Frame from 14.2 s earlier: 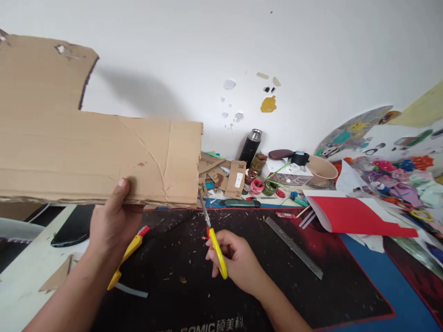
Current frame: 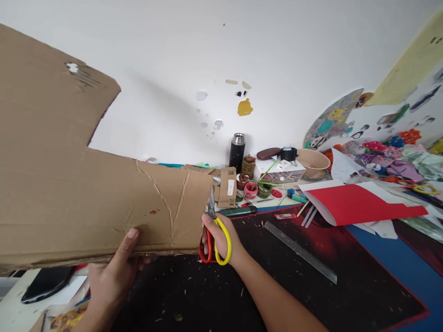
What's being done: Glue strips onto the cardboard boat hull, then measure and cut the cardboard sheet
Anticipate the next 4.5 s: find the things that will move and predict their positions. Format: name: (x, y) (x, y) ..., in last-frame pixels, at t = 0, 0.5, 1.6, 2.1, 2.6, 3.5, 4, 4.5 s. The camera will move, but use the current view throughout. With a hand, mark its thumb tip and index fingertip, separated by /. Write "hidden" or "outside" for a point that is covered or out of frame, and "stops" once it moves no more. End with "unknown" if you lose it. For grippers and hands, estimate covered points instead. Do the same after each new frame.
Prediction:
brown cardboard sheet: (87, 184) (119, 178) (140, 159) outside (20, 149) (31, 142) outside (61, 150)
red and yellow scissors: (213, 223) (230, 215) (211, 231) (196, 245) (187, 258) (184, 265) (197, 245) (188, 302)
left hand: (146, 230)/(131, 232) (148, 227)/(142, 224) (131, 219)/(128, 212) (69, 218)/(59, 216) (78, 216)/(67, 210) (69, 213)/(63, 203) (35, 216)/(40, 208) (74, 219)/(70, 210)
right hand: (204, 213)/(204, 228) (217, 203)/(215, 212) (196, 221)/(202, 229) (183, 243)/(182, 243) (171, 280)/(172, 256) (170, 277)/(170, 265) (185, 242)/(182, 241) outside/(192, 296)

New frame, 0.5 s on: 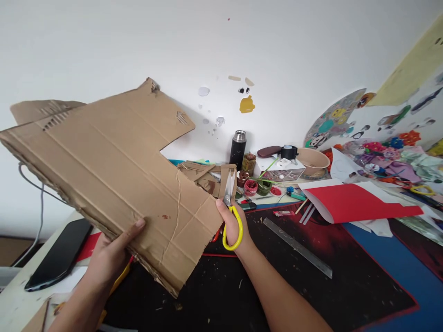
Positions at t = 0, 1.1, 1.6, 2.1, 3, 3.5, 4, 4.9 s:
brown cardboard sheet: (121, 171) (142, 152) outside (25, 138) (36, 131) outside (66, 140) (164, 214)
red and yellow scissors: (230, 210) (211, 225) (197, 239) (187, 251) (184, 257) (197, 238) (188, 293) outside
red pencil: (221, 255) (221, 255) (221, 255) (221, 255) (221, 255) (221, 255) (221, 255) (219, 247)
left hand: (149, 220)/(143, 218) (133, 212)/(130, 206) (72, 209)/(61, 207) (81, 207)/(70, 202) (72, 204)/(65, 195) (38, 205)/(43, 199) (77, 210)/(73, 201) (139, 252)/(145, 242)
right hand: (217, 199)/(215, 207) (197, 216)/(202, 224) (184, 236)/(182, 237) (172, 271)/(172, 249) (171, 268)/(170, 258) (186, 235)/(182, 235) (180, 324)/(191, 288) (228, 250)/(230, 251)

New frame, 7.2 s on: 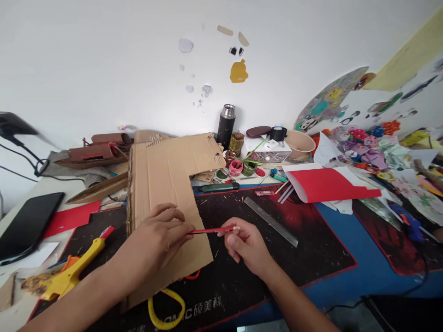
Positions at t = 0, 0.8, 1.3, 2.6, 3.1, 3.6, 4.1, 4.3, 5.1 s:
red pencil: (213, 231) (245, 234) (244, 236) (212, 202) (223, 199) (219, 201) stops
metal ruler: (271, 221) (275, 225) (250, 196) (206, 231) (214, 229) stops
left hand: (190, 230)/(195, 236) (249, 208)/(250, 203) (246, 198)/(242, 200) (200, 268)/(204, 246) (206, 266)/(207, 243) (207, 271)/(207, 243) (210, 273)/(208, 245) stops
right hand: (223, 234)/(219, 238) (249, 213)/(241, 233) (247, 217)/(242, 236) (211, 195)/(208, 209) (223, 188)/(219, 203) (217, 191)/(216, 206) stops

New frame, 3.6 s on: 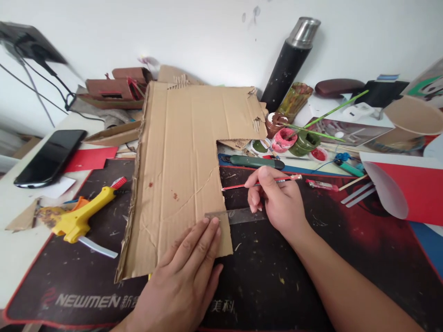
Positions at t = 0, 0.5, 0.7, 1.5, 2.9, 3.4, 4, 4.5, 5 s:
red pencil: (262, 183) (261, 182) (261, 182) (262, 183) (242, 197) stops
right hand: (260, 165)/(249, 187) (259, 164)/(248, 186) (259, 165)/(248, 186) (259, 165)/(248, 187) (232, 182)/(231, 205) stops

